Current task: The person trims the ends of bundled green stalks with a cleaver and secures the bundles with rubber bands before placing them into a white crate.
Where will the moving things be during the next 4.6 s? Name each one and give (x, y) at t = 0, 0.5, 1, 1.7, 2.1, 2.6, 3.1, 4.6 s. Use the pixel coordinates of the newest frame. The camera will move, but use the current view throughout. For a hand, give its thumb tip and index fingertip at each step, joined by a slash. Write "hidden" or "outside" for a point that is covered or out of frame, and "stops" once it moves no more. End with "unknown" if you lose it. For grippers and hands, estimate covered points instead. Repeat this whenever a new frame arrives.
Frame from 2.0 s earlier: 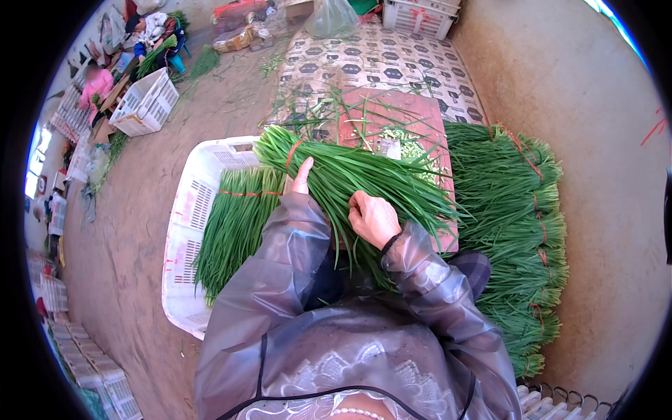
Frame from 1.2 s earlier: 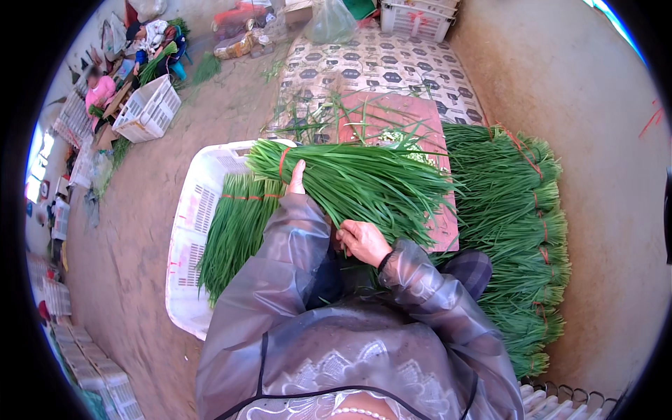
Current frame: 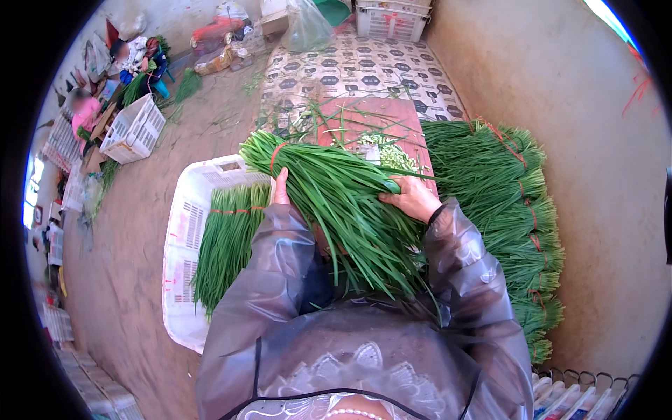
left hand: (285, 169)/(301, 164) (291, 172)/(305, 167) (290, 173)/(304, 167) (289, 172)/(304, 168) (281, 171)/(297, 167) (283, 170)/(300, 166) (300, 176)/(307, 173) (298, 179)/(309, 178)
right hand: (381, 198)/(383, 187) (388, 190)/(391, 173) (392, 224)/(397, 220) (378, 239)/(382, 223) (442, 199)/(448, 193) (374, 219)/(380, 215) (390, 188)/(392, 189) (385, 215)/(385, 207)

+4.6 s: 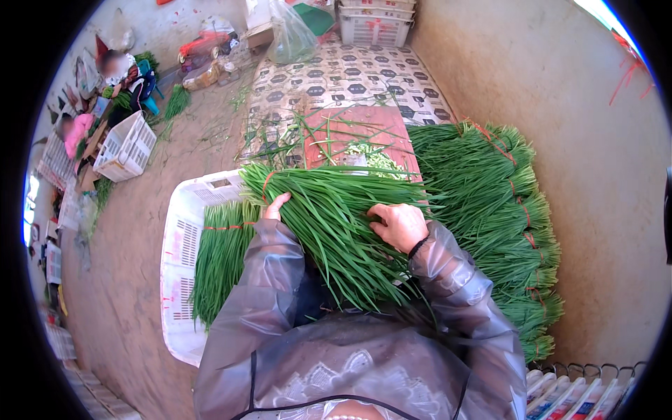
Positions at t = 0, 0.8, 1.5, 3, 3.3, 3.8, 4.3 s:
bundle of green chives with a red band: (326, 208) (323, 207) (319, 210) (306, 208) (309, 203) (312, 199) (317, 200)
left hand: (287, 193)/(297, 191) (288, 195)/(297, 189) (290, 189)/(297, 178) (292, 191)/(300, 179) (277, 184)/(290, 178) (262, 186)/(275, 181) (266, 187)/(281, 180)
right hand: (373, 225)/(373, 216) (354, 211)/(359, 209) (351, 186)/(349, 187) (319, 204)/(321, 202) (352, 260)/(355, 258) (386, 237)/(386, 231) (378, 228)/(381, 217)

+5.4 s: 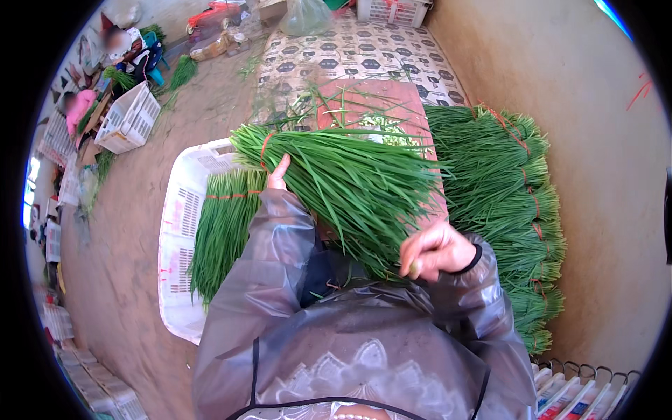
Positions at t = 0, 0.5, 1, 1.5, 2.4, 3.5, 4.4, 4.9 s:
bundle of green chives with a red band: (328, 173) (328, 170) (324, 172) (328, 174) (327, 167) (328, 162) (337, 128) (342, 173)
left hand: (288, 153)/(304, 148) (288, 153)/(305, 149) (287, 154)/(302, 149) (289, 155)/(305, 149) (285, 155)/(298, 151) (284, 155)/(300, 151) (325, 152)/(309, 103) (310, 144)/(330, 131)
right hand: (410, 269)/(399, 266) (352, 218)/(359, 216) (365, 178)/(376, 187) (359, 272)/(335, 257) (430, 159)/(423, 126) (345, 204)/(352, 205) (383, 177)/(396, 133) (385, 189)/(379, 164)

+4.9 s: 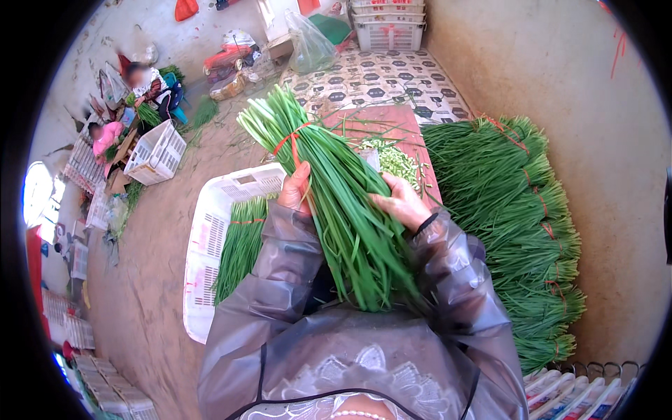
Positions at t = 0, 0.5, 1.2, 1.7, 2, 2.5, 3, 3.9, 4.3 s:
left hand: (301, 165)/(320, 154) (291, 178)/(299, 174) (284, 182)/(296, 178) (288, 179)/(304, 177) (287, 181)/(303, 178) (280, 183)/(295, 181) (277, 184)/(294, 179) (284, 179)/(300, 175) (286, 179)/(301, 175)
right hand: (367, 197)/(363, 177) (409, 194)/(408, 185) (418, 188)/(417, 176) (329, 228)/(344, 225) (316, 226)/(324, 232) (344, 231)/(343, 210) (367, 267)/(369, 264) (353, 193)/(357, 187) (350, 196)/(351, 183)

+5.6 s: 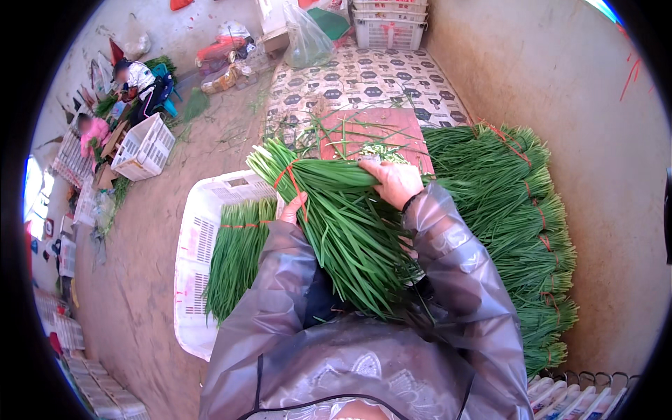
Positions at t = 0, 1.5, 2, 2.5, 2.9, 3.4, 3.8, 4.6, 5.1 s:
bundle of green chives with a red band: (334, 208) (334, 195) (324, 190) (393, 159) (357, 180) (321, 179) (311, 177) (318, 174) (326, 177)
left hand: (303, 194)/(313, 187) (291, 187)/(300, 183) (300, 191)/(303, 180) (338, 179)/(318, 119) (357, 174)/(358, 138) (284, 153)/(292, 145) (282, 151)/(290, 145) (285, 154)/(292, 148) (295, 162)/(302, 155)
right hand: (373, 187)/(363, 165) (456, 173)/(457, 154) (337, 210)/(343, 166) (394, 170)/(409, 105) (374, 164)/(394, 100) (417, 200)/(416, 174) (386, 197)/(390, 155) (337, 253)/(344, 249) (336, 245)/(339, 241)

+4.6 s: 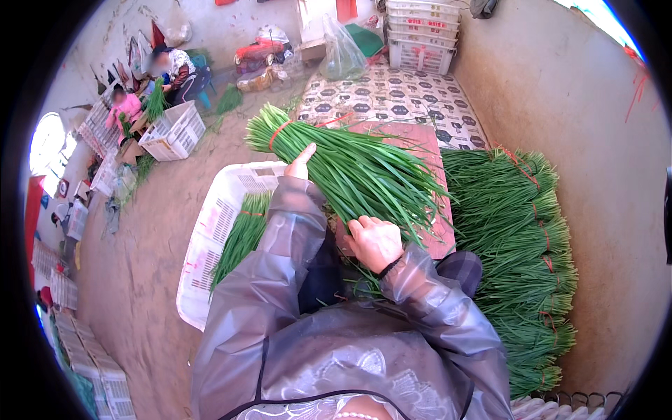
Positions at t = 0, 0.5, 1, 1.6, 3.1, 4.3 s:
bundle of green chives with a red band: (341, 168) (347, 172) (342, 167) (410, 149) (332, 210) (336, 216)
left hand: (314, 145)/(321, 142) (322, 154)/(329, 150) (329, 156)/(324, 144) (348, 139)/(339, 100) (315, 186)/(323, 180) (313, 193)/(329, 191)
right hand: (349, 236)/(356, 232) (349, 231)/(352, 227) (359, 290)/(356, 276) (412, 195)/(421, 165) (370, 219)/(364, 216) (354, 244)/(351, 237)

